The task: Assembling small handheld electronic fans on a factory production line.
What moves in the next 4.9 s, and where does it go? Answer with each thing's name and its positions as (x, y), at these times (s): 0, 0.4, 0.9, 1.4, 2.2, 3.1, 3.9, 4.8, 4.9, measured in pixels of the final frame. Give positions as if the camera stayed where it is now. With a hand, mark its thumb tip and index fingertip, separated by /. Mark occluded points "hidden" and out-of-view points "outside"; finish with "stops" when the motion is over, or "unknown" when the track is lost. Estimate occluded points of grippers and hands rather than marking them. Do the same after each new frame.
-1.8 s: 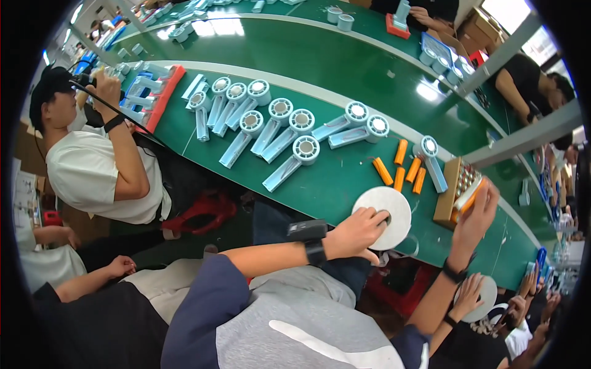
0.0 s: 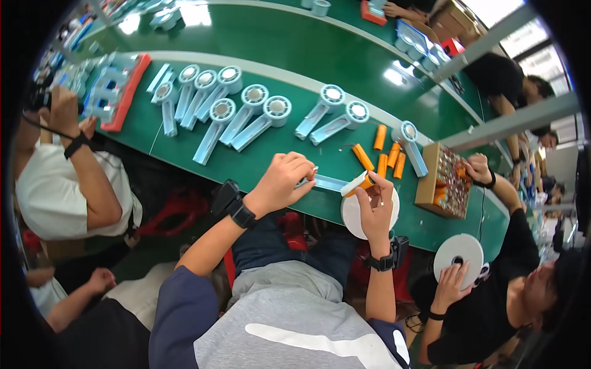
orange battery: (358, 184) hidden hidden hidden hidden hidden (329, 191) (303, 69) (325, 66)
light blue fan body: (319, 181) (308, 186) (302, 183) (309, 187) (317, 188) (304, 177) (316, 186) (296, 74) (318, 68)
left hand: (309, 185)/(305, 181) (299, 185)/(297, 175) (291, 192)/(303, 168) (292, 190)/(304, 174) (301, 189)/(296, 186) (309, 181)/(310, 166) (312, 182)/(314, 169) (291, 87)/(281, 76) (319, 79)/(308, 62)
right hand: (357, 194)/(368, 176) (318, 195)/(313, 186) (315, 190)/(307, 183) (318, 195)/(309, 184) (315, 194)/(311, 186) (322, 179)/(322, 170) (318, 131)/(314, 120) (406, 249)/(404, 244) (398, 244)/(398, 238)

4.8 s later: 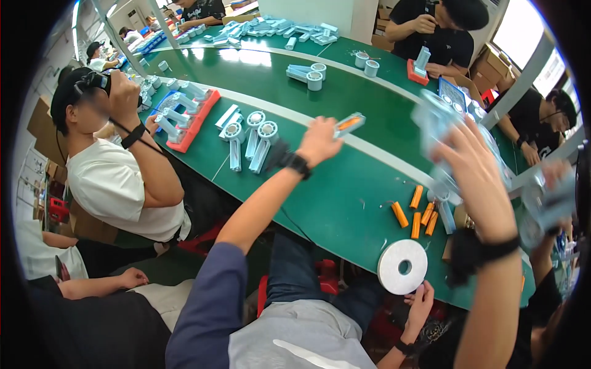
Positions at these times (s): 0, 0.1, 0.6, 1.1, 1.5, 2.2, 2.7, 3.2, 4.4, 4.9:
white tape roll: (403, 267) (403, 267) (403, 267) (403, 267) (403, 267) (399, 243) (348, 238) (318, 236) (342, 240) (408, 262)
orange battery: (349, 123) (368, 120) (405, 112) stops
light blue fan body: (344, 127) (361, 122) (396, 117) stops
pair of light blue fan bodies: (307, 75) (307, 75) (307, 75) (320, 69) (311, 101) (288, 140) stops
orange battery: (400, 214) (400, 214) (400, 214) (400, 214) (400, 214) (400, 214) (400, 214) (411, 204) (389, 234) (464, 282)
left hand: (339, 140)/(332, 130) (362, 133)/(354, 118) (339, 94)/(344, 63) (324, 82)/(322, 69) (328, 122)/(310, 99) (388, 272)/(414, 256) (363, 278)/(357, 236) (332, 272)/(319, 240) (348, 277)/(353, 255) (404, 271)/(409, 259)
right hand: (422, 285)/(421, 281) (417, 281)/(417, 276) (430, 277)/(428, 276) (432, 262)/(432, 259) (430, 270)/(430, 265) (405, 287)/(402, 294) (414, 260)/(416, 259) (403, 211)/(407, 200) (400, 223)/(399, 221) (474, 277)/(476, 273)

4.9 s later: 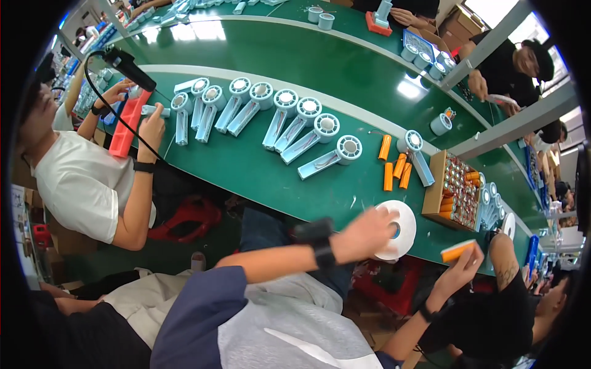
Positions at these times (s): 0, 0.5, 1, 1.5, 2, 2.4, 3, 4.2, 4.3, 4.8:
orange battery: (458, 252) (429, 259) (380, 240) (355, 208) (324, 197) hidden hidden (321, 201) (319, 190) (345, 60)
light blue fan body: (334, 156) (357, 192) (312, 194) (310, 190) (295, 196) (300, 204) (299, 191) (310, 198) (311, 189) (335, 72)
left hand: (386, 243)/(391, 228) (342, 185)/(334, 163) (305, 207)/(299, 187) (295, 196)/(291, 190) (287, 194)/(283, 190) (289, 197)/(285, 194) (292, 189)/(288, 189) (302, 192)/(298, 188) (306, 194)/(302, 189) (318, 99)/(310, 82)
right hand: (470, 249)/(472, 243) (447, 255)/(446, 249) (392, 236)/(393, 229) (359, 203)/(362, 195) (316, 201)/(312, 189) (316, 214)/(306, 204) (304, 204)/(304, 198) (317, 208)/(312, 195) (322, 205)/(316, 190) (414, 190)/(409, 178)

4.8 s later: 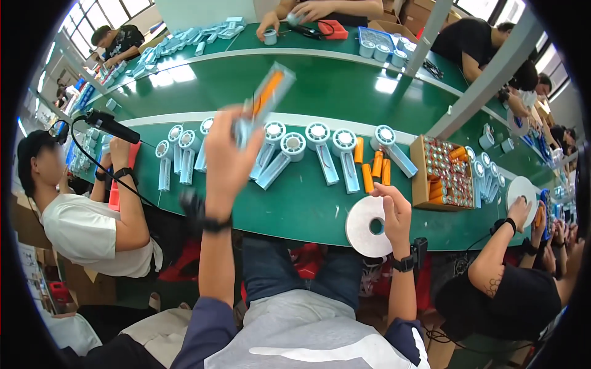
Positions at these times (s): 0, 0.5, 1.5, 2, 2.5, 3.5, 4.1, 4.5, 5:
white tape roll: (373, 226) (373, 226) (330, 213) (276, 200) (267, 236) (292, 228) (332, 270) (387, 226) (387, 226)
orange battery: (268, 90) (331, 78) (342, 100) stops
light blue fan body: (259, 106) (299, 81) (336, 115) stops
orange battery: (368, 178) (368, 178) (368, 178) (368, 178) (361, 192) (331, 250) (458, 149) (443, 258) (409, 283)
left hand: (259, 132)/(248, 118) (315, 86)/(306, 72) (331, 263)/(342, 230) (303, 241)/(281, 216) (284, 277)/(262, 242) (276, 272)/(273, 251) (321, 305)/(318, 284) (361, 239)/(363, 220) (320, 153)/(322, 147)
right hand: (382, 193)/(375, 182) (431, 179)/(413, 172) (394, 278)/(392, 273) (354, 283)/(353, 288) (355, 201)/(364, 180) (305, 242)/(309, 236) (470, 151)/(457, 155) (451, 258)/(457, 246) (424, 279)/(418, 271)

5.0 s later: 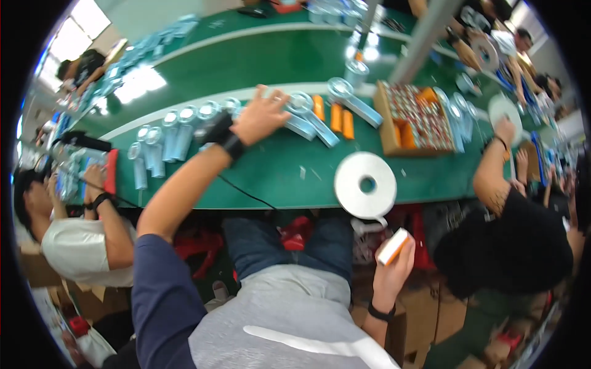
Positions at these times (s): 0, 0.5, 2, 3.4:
orange battery: (394, 247) (349, 238) (291, 206) (268, 55)
light blue fan body: (291, 120) (298, 194) (262, 207) (261, 67)
left hand: (278, 123)/(279, 117) (279, 207)/(274, 200) (272, 210)/(270, 199) (354, 220)/(371, 194)
right hand: (411, 241)/(403, 233) (352, 238)/(362, 219) (297, 223)/(289, 207) (365, 251)/(365, 254)

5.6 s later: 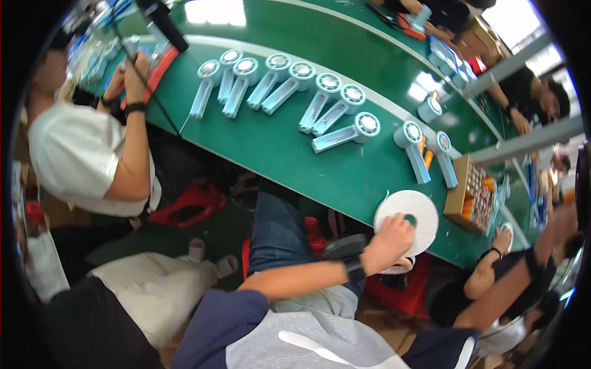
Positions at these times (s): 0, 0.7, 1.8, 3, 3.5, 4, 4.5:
white tape roll: (406, 222) (422, 219) stops
orange battery: hidden (429, 279) (395, 243) (388, 198) (396, 204) (403, 210) (411, 216)
light blue fan body: (351, 132) (391, 168) (387, 189) (367, 188) (376, 193) (383, 198) (391, 203)
left hand: (413, 257)/(410, 234) (386, 150)/(378, 144) (376, 192)/(380, 181) (371, 187)/(366, 181) (376, 179)/(373, 176) (383, 190)/(379, 190) (386, 190)/(385, 189)

